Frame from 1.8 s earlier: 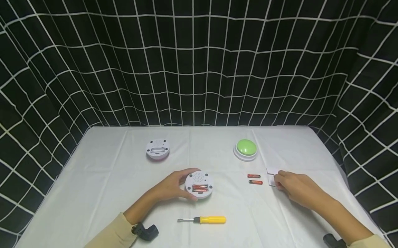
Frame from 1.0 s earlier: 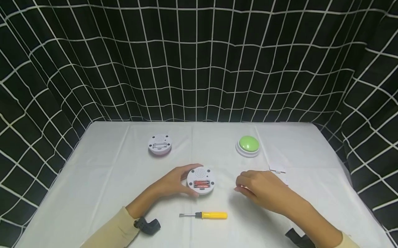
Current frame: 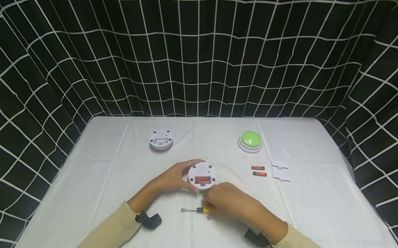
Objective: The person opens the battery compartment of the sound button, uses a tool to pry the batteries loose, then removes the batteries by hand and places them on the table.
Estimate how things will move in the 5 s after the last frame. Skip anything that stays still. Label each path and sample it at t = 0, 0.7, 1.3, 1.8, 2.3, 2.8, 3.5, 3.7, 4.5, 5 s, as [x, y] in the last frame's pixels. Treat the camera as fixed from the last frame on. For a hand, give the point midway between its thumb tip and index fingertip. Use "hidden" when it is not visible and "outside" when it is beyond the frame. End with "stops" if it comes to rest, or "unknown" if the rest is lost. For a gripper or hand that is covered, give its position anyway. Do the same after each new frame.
yellow-handled screwdriver: [205, 210] [207, 207] [214, 185] [220, 175] [223, 169] [225, 168] [226, 172] stops
right hand: [218, 205] [220, 199] [227, 184] [231, 174] [233, 167] [233, 166] [233, 171] stops

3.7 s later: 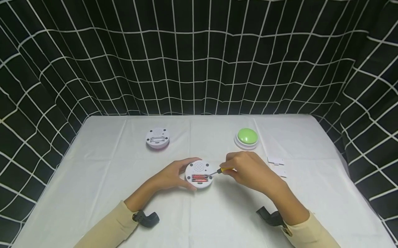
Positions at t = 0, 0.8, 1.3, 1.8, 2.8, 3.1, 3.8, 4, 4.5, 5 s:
yellow-handled screwdriver: [223, 169] [223, 170] [224, 169] [224, 169] [225, 167] [224, 170] [221, 173] [219, 173] [215, 174] [221, 172]

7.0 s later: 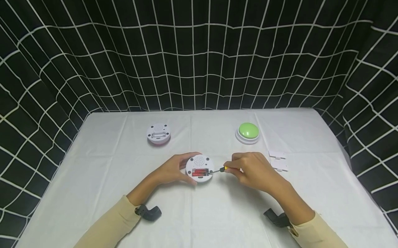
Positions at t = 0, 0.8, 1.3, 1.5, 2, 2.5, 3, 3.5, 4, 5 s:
yellow-handled screwdriver: [226, 168] [214, 187] [209, 196] [208, 197] [209, 201] [208, 204] stops
right hand: [232, 166] [222, 183] [219, 192] [219, 193] [223, 195] [219, 197] [218, 198] [218, 198] [218, 196] [214, 166]

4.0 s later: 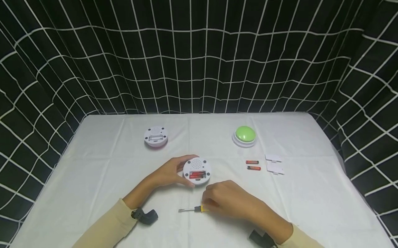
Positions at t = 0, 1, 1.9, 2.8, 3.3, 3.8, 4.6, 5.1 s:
red and black battery: [198, 173] [198, 173] [201, 172] [217, 173] [229, 174] [239, 175] [253, 174] [254, 173]
right hand: [215, 199] [211, 169] [213, 168] [229, 170] [240, 170] [250, 171] [261, 170] [261, 169]

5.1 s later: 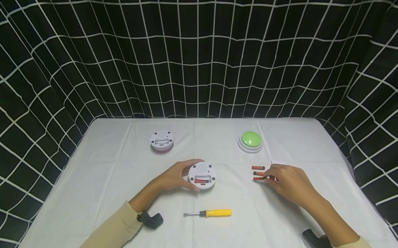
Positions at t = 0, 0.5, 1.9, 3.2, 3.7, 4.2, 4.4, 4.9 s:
right hand: [267, 174] [269, 175] [268, 176] [240, 168] [231, 167] [220, 171] [216, 173] [209, 177]

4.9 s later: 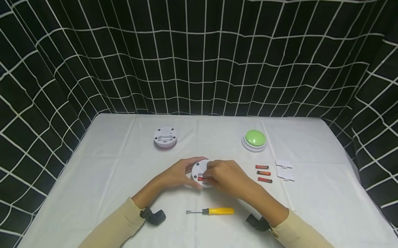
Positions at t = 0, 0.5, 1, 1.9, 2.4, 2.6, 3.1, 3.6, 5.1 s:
red and black battery: [203, 179] [203, 179] [203, 179] [206, 172] [213, 172] [218, 171] [233, 174] [246, 177] [265, 186]
right hand: [213, 175] [213, 174] [214, 173] [216, 169] [223, 168] [227, 168] [241, 170] [253, 174] [270, 181]

